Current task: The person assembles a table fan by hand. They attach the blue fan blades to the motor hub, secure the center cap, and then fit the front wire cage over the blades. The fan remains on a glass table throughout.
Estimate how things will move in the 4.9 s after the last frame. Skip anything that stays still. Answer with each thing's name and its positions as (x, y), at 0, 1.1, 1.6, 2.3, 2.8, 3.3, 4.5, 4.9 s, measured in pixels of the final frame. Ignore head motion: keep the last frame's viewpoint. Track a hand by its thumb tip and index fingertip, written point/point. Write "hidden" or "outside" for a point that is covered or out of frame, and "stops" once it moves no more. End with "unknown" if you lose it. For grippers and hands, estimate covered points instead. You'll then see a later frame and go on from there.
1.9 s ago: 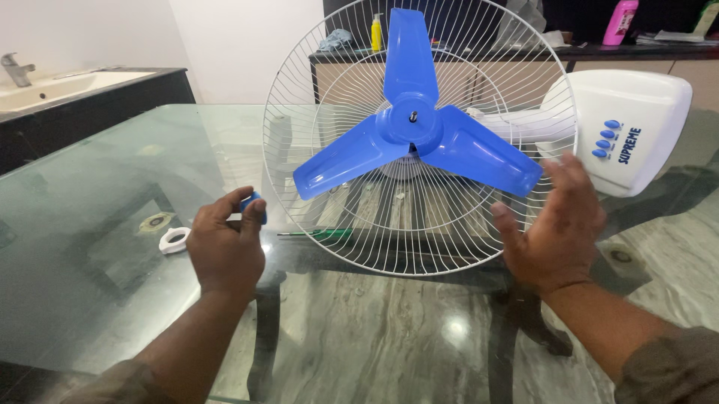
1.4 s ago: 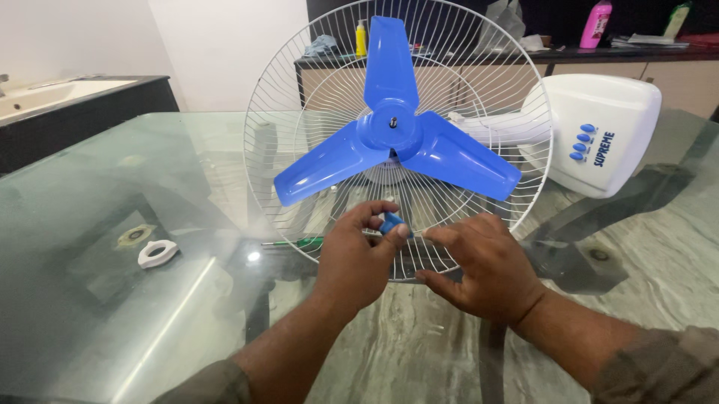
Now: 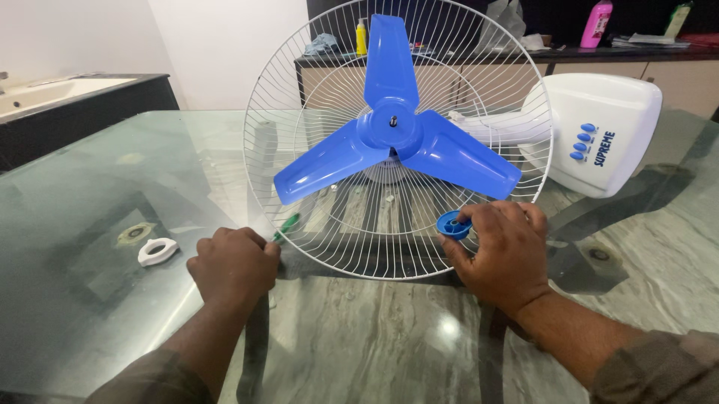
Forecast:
blue center cap: (454, 224) (455, 228) (461, 232) (480, 249) (479, 251) (463, 232) (417, 139) (407, 128)
green screwdriver: (283, 229) hidden (227, 239) stops
blue three-blade fan rotor: (393, 125) (393, 125) (393, 125) (397, 138) (397, 139) (395, 138) stops
left hand: (277, 249)/(263, 255) (265, 239)/(252, 196) (286, 241)/(274, 213) (253, 245)/(269, 250) (246, 240)/(260, 241) (281, 222)/(270, 207) (372, 215)/(352, 174) (373, 219)/(352, 176)
right hand: (439, 237)/(462, 218) (440, 238)/(466, 220) (447, 241)/(471, 228) (465, 258)/(491, 250) (464, 259)/(491, 248) (450, 247)/(482, 207) (428, 141)/(420, 136) (412, 130)/(408, 116)

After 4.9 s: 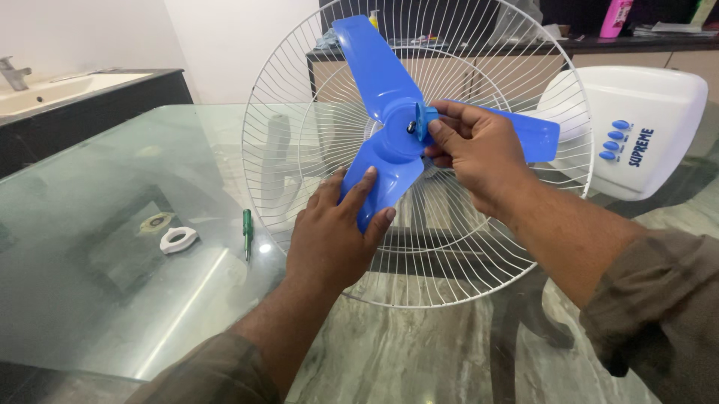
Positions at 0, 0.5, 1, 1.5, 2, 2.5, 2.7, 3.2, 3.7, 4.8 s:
blue center cap: (425, 121) (413, 121) stops
left hand: (391, 213)/(369, 170) (392, 213)/(369, 168) (393, 207)/(366, 147) (413, 199)/(389, 126) (414, 196)/(390, 118) (413, 195)/(391, 113) (411, 197)/(390, 114) (405, 200)/(389, 121) (408, 201)/(386, 127) (413, 201)/(390, 113)
right hand: (431, 123)/(426, 109) (414, 137)/(415, 108) (416, 143)/(412, 104) (433, 193)/(429, 118) (432, 193)/(431, 114) (433, 194)/(433, 112) (431, 196)/(429, 111) (443, 205)/(430, 123) (443, 204)/(431, 112) (440, 208)/(426, 127)

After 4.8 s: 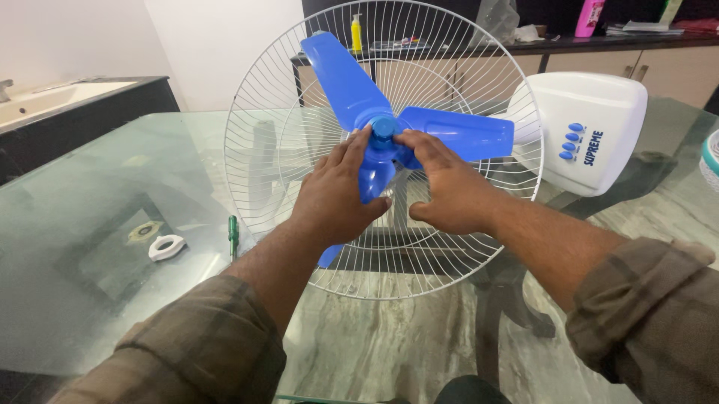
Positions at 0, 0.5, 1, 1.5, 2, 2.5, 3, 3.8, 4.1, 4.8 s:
left hand: (387, 204)/(363, 123) (388, 208)/(363, 134) (391, 206)/(363, 128) (390, 212)/(373, 142) (389, 211)/(370, 141) (390, 207)/(369, 147) (388, 204)/(357, 131) (389, 211)/(368, 136) (390, 209)/(360, 131) (392, 207)/(369, 139)
right hand: (413, 210)/(398, 136) (416, 210)/(403, 125) (410, 209)/(407, 122) (409, 208)/(403, 127) (409, 209)/(402, 126) (408, 207)/(409, 117) (410, 212)/(404, 138) (413, 218)/(405, 143) (417, 222)/(404, 161) (416, 226)/(402, 173)

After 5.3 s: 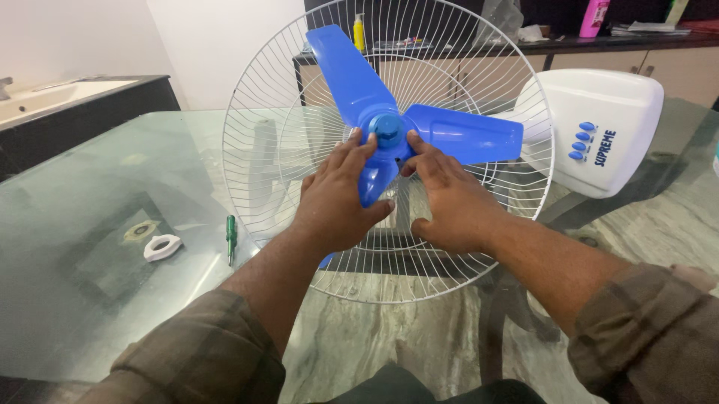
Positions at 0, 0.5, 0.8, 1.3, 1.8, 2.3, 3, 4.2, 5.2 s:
left hand: (393, 208)/(374, 135) (390, 221)/(379, 167) (394, 214)/(386, 171) (393, 211)/(378, 156) (399, 210)/(363, 130) (396, 218)/(375, 135) (395, 209)/(362, 131) (393, 210)/(370, 134) (390, 219)/(382, 171)
right hand: (419, 228)/(403, 173) (418, 224)/(402, 161) (418, 225)/(398, 150) (418, 226)/(399, 155) stops

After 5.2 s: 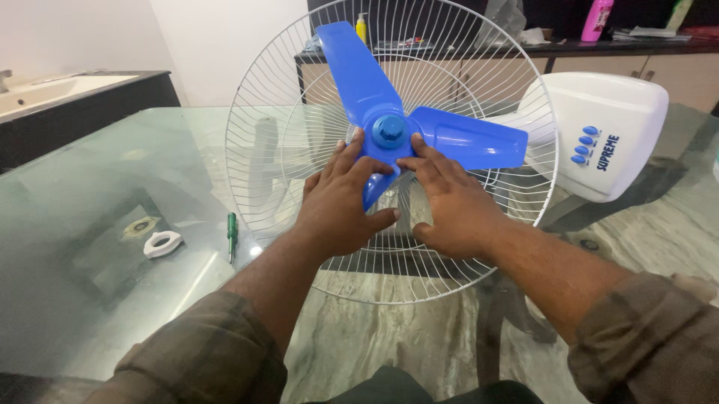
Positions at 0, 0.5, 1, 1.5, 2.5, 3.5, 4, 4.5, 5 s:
left hand: (392, 219)/(385, 171) (401, 211)/(365, 133) (399, 215)/(366, 128) (396, 218)/(383, 147) (399, 216)/(371, 130) (397, 214)/(367, 130) (401, 218)/(364, 126) (400, 225)/(382, 140) (393, 232)/(384, 165)

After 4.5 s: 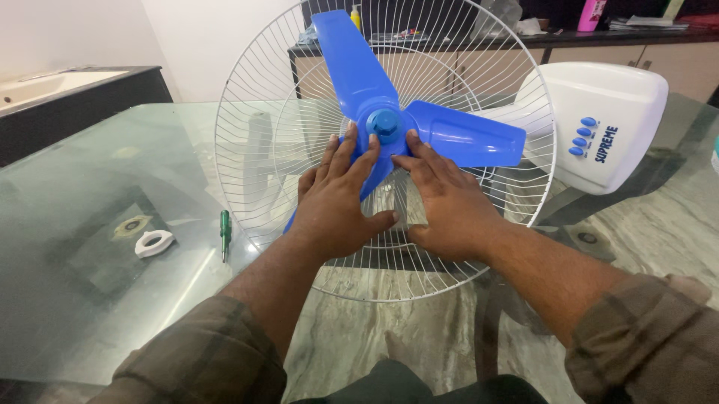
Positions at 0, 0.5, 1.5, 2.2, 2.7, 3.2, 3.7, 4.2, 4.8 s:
left hand: (396, 222)/(378, 134) (390, 228)/(380, 160) (397, 220)/(372, 132) (395, 217)/(363, 129) (398, 208)/(352, 120) (395, 212)/(361, 125) (396, 204)/(374, 130) (398, 214)/(390, 149) (398, 216)/(383, 129)
right hand: (413, 236)/(394, 155) (411, 235)/(394, 153) (414, 236)/(394, 157) (415, 238)/(390, 185) (420, 236)/(396, 191) (458, 183)/(478, 115) (448, 200)/(469, 128) (447, 201)/(469, 132) (447, 202)/(467, 134)

